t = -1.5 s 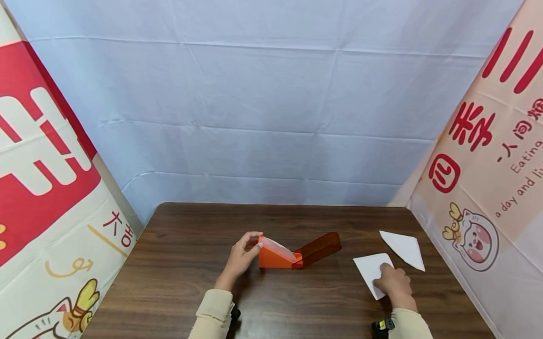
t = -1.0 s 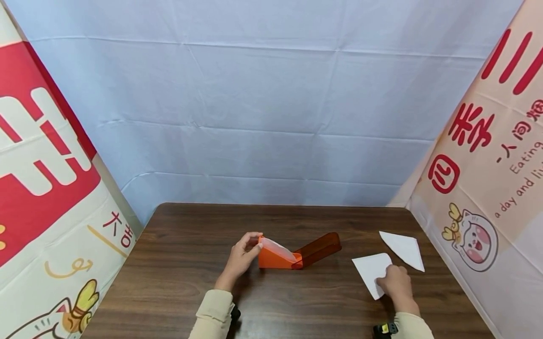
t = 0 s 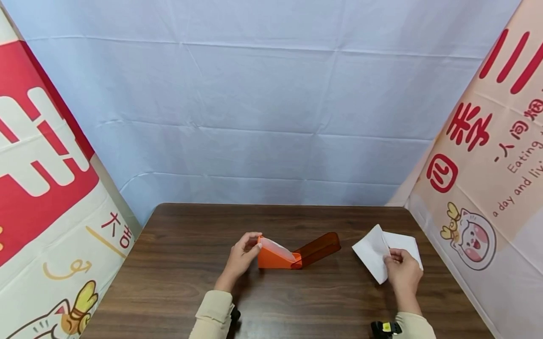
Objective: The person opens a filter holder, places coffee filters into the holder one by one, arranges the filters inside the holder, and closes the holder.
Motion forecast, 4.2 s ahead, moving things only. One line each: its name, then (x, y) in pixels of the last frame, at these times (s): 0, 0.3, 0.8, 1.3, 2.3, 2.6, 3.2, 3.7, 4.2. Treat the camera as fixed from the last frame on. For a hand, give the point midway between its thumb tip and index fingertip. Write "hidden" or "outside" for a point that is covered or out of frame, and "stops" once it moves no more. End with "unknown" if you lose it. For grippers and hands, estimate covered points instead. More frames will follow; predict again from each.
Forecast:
white paper coffee filter: (372, 251) (372, 246) (373, 241) (362, 236) (327, 221) (311, 225) (296, 233) (293, 236) (292, 235)
right hand: (394, 254) (396, 245) (395, 241) (386, 237) (351, 222) (334, 223) (317, 230) (313, 232) (313, 232)

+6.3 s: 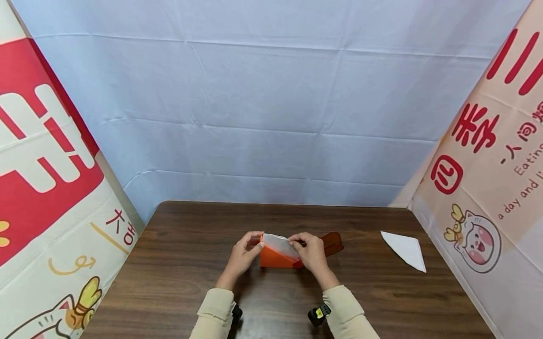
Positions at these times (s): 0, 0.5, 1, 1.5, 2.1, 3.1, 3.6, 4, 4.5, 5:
right hand: (296, 241) (294, 246) (292, 250) (292, 252) (294, 260) (319, 252) (334, 249) (343, 249) (353, 249) (361, 250)

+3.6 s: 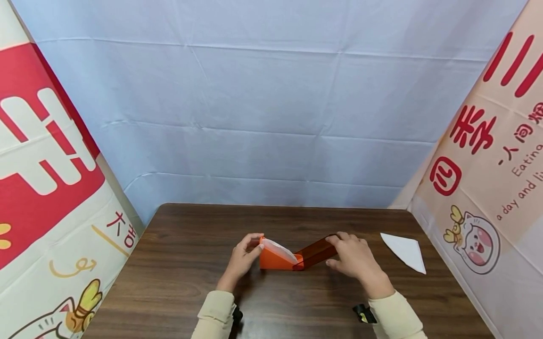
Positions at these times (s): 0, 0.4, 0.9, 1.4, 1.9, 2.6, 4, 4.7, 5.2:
white paper coffee filter: (406, 250) (406, 250) (406, 250) (406, 250) (406, 250) (406, 250) hidden (397, 246) (396, 244)
right hand: (333, 250) (342, 250) (352, 251) (361, 251) (371, 252) (384, 254) unknown

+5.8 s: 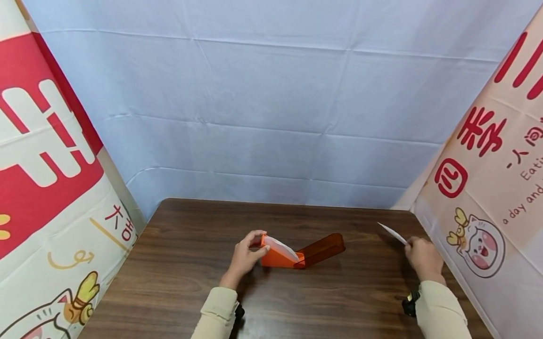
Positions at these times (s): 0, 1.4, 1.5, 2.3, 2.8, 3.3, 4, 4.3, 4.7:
white paper coffee filter: (395, 234) (391, 234) (391, 234) (382, 227) (375, 224) (364, 222) (345, 221) (338, 221) (325, 222)
right hand: (414, 245) (413, 241) (412, 240) (405, 235) (399, 232) (389, 228) (370, 226) (362, 226) (350, 227)

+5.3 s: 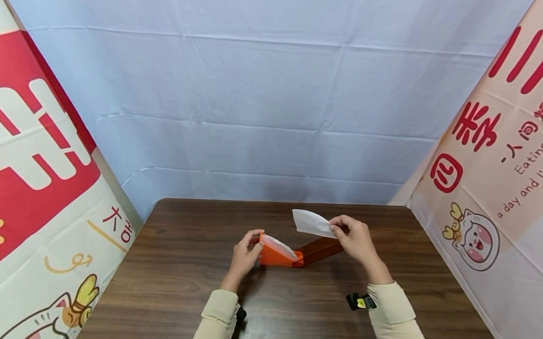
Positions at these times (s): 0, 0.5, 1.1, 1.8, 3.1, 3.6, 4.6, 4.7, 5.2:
white paper coffee filter: (311, 223) (302, 228) (296, 233) (289, 235) (281, 242) (278, 244) stops
right hand: (336, 226) (327, 230) (320, 233) (312, 235) (301, 242) (299, 247) (297, 253) (297, 253) (293, 255)

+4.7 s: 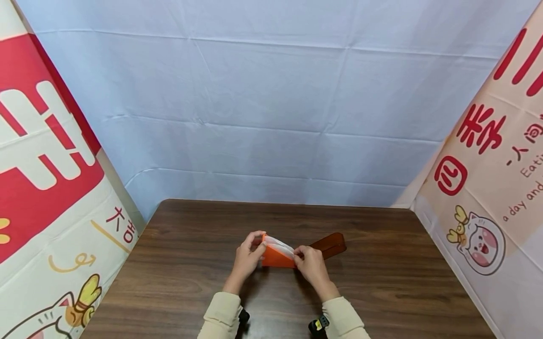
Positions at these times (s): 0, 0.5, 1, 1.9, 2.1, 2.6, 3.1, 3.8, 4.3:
left hand: (273, 238) (273, 243) (269, 245) (273, 245) (274, 247) (275, 250) stops
right hand: (300, 255) (295, 257) (308, 255) (338, 243) (340, 241) (340, 241) (338, 242) (312, 243) (297, 244)

